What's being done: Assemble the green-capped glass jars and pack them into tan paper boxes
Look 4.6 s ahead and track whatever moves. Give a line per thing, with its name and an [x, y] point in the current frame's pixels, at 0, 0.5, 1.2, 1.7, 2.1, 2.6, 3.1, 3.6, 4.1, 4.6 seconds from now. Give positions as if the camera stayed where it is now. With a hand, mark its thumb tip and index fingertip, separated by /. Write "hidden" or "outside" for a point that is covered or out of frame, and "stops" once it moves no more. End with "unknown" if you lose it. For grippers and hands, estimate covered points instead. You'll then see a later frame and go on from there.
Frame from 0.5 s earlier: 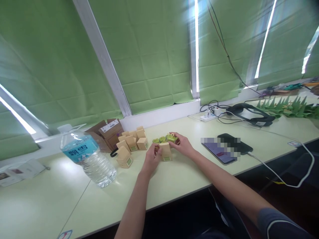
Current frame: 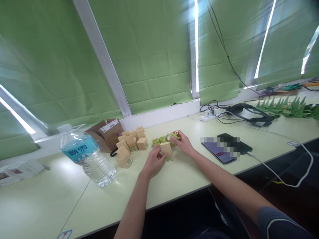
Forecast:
green-capped glass jar: [173, 137] [171, 139] [171, 138] [170, 140] [170, 141] [168, 143] [168, 146] hidden hidden hidden
left hand: [167, 153]/[167, 149] [169, 155]/[166, 148] [171, 158]/[167, 149] [171, 158]/[167, 150] [171, 157]/[166, 150] [169, 156]/[164, 150] [169, 156]/[164, 150] [170, 156]/[164, 149] [170, 156]/[167, 148] [165, 149]/[167, 158]
right hand: [171, 138]/[172, 135] [170, 140]/[170, 138] [170, 140]/[168, 135] [167, 145]/[166, 137] [169, 142]/[168, 139] [169, 149]/[167, 143] [170, 149]/[168, 146] [169, 149]/[167, 149] [170, 142]/[167, 147] [168, 148]/[167, 150]

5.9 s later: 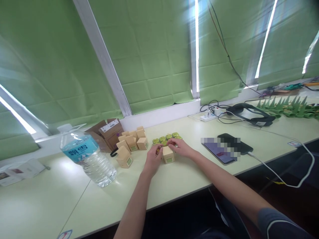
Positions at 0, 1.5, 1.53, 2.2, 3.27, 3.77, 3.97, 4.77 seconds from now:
tan paper box with green label: [168, 155] [154, 152] [152, 150] [140, 147] stops
tan paper box with green label: [125, 158] [125, 158] [125, 158] [125, 158] [125, 158] [123, 152] [123, 151] [157, 147]
left hand: [162, 148]/[164, 146] [153, 147]/[152, 145] [152, 147]/[150, 145] [142, 150]/[138, 144] [138, 147]/[135, 138] [124, 150]/[120, 145] [123, 149]/[120, 144] [159, 152]/[156, 147]
right hand: [169, 145]/[167, 146] [170, 141]/[168, 144] [170, 142]/[168, 144] [169, 142]/[168, 146] [168, 144]/[169, 150] [168, 144]/[170, 150] [169, 145]/[170, 150] [178, 145]/[175, 134]

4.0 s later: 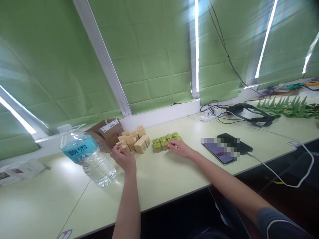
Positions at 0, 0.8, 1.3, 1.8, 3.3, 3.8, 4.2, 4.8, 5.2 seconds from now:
tan paper box with green label: [123, 151] [157, 148] [160, 149] [164, 153] [173, 155] stops
green-capped glass jar: hidden [178, 140] [179, 140] [173, 138] stops
left hand: [123, 149]/[121, 144] [159, 152]/[156, 148] [159, 153]/[153, 147] [158, 152]/[154, 146] [172, 157]/[168, 150] stops
right hand: [169, 145]/[170, 150] [178, 145]/[175, 134] [179, 143]/[179, 137] [171, 142]/[170, 134] [170, 142]/[170, 137] [170, 142]/[170, 137] [170, 142]/[170, 137] [170, 141]/[170, 137] [169, 144]/[169, 137]

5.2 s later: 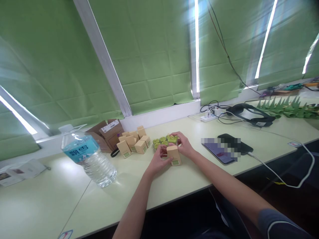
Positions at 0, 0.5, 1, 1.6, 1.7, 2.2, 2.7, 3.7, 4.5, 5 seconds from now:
green-capped glass jar: [172, 141] [171, 144] [174, 143] [170, 147] [170, 147] [171, 148] hidden hidden hidden hidden
left hand: [173, 158]/[168, 149] [172, 157]/[166, 150] [173, 158]/[167, 149] [172, 156]/[165, 148] [172, 156]/[165, 148] [172, 156]/[165, 149] [171, 156]/[166, 148] [165, 149]/[165, 146] stops
right hand: [170, 144]/[170, 137] [170, 151]/[169, 141] [171, 148]/[173, 139] [168, 153]/[165, 144] [168, 152]/[165, 144] [169, 148]/[168, 147] [170, 147]/[171, 149] [172, 141]/[168, 142] [169, 146]/[170, 149] [169, 147]/[174, 154]

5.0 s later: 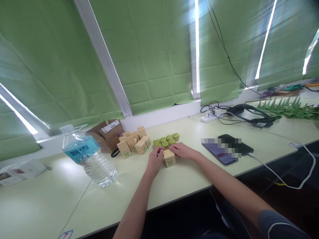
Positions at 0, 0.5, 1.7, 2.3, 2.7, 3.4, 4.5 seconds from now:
tan paper box with green label: [169, 158] [168, 157] [136, 151] [136, 153] stops
tan paper box with green label: [125, 149] [125, 149] [125, 149] [125, 149] [123, 147] [153, 143] [166, 154]
left hand: [163, 149]/[165, 151] [171, 155]/[168, 150] [136, 150]/[135, 150] unknown
right hand: [169, 147]/[175, 154] [169, 146]/[170, 152] [170, 150]/[170, 154] [170, 150]/[169, 153] [170, 150]/[168, 152] [176, 149]/[171, 138] [173, 148]/[173, 140]

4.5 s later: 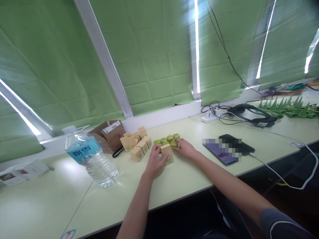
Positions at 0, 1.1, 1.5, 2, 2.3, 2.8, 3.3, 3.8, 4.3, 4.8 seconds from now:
tan paper box with green label: [167, 155] [172, 155] [173, 156] [173, 157] [173, 156] [171, 156] stops
green-capped glass jar: [174, 143] [172, 139] [173, 137] [169, 144] [168, 146] [169, 148] hidden hidden hidden hidden
left hand: [167, 154]/[166, 152] [173, 157]/[169, 150] [173, 157]/[169, 150] [172, 157]/[168, 151] [170, 156]/[166, 151] [170, 155]/[165, 150] [170, 156]/[167, 150] [171, 156]/[167, 149] [167, 151]/[167, 153] [165, 151]/[165, 146]
right hand: [174, 148]/[174, 140] [171, 143]/[171, 135] [173, 139]/[173, 133] [171, 148]/[169, 141] [172, 149]/[167, 142] [170, 150]/[168, 145] [171, 151]/[172, 150] [173, 149]/[169, 147] [170, 148]/[168, 148] [170, 144]/[170, 148]

